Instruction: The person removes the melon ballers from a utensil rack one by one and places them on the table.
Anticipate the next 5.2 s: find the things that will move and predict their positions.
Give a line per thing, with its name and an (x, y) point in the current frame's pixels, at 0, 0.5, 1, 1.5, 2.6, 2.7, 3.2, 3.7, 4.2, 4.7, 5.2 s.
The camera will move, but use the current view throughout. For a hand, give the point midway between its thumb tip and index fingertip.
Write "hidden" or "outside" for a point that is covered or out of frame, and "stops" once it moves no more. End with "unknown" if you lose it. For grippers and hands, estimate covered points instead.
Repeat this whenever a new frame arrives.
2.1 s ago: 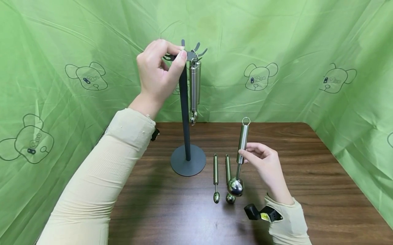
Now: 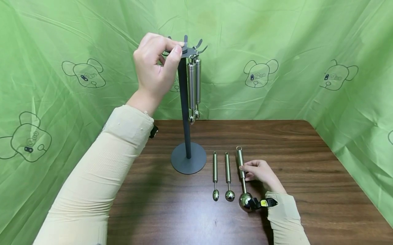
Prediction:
right hand: (241, 169) (240, 172) (241, 172) (241, 171) (244, 147) (242, 146) (232, 134) (212, 117) (194, 97) (185, 91) (186, 94)

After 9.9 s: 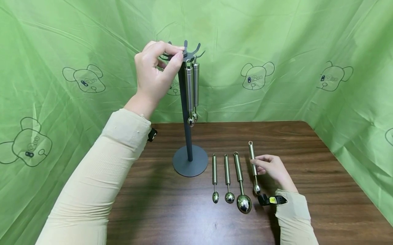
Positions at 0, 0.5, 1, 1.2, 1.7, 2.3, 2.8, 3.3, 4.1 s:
small steel melon baller: (254, 167) (252, 170) (251, 172) stops
right hand: (253, 161) (251, 166) (250, 169) (250, 169) (250, 169) (251, 160) (245, 153) (232, 141) (207, 111)

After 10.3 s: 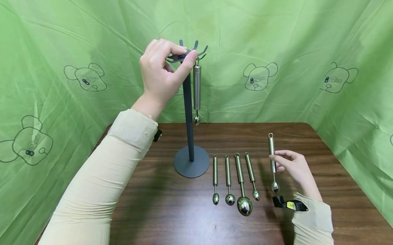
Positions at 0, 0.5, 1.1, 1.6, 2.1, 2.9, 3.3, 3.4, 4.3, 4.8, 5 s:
small steel melon baller: (273, 162) (267, 166) (264, 169) (263, 170) (262, 172) (260, 174) stops
right hand: (272, 156) (266, 160) (262, 163) (262, 166) (261, 167) (260, 169) (259, 169) (260, 169) (262, 165) (263, 156) (262, 155)

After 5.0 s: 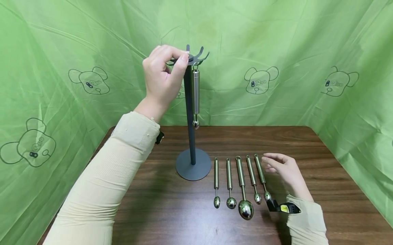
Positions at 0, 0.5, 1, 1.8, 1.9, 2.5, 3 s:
right hand: (263, 158) (259, 156) (254, 152) (244, 135) (243, 133) (230, 123) unknown

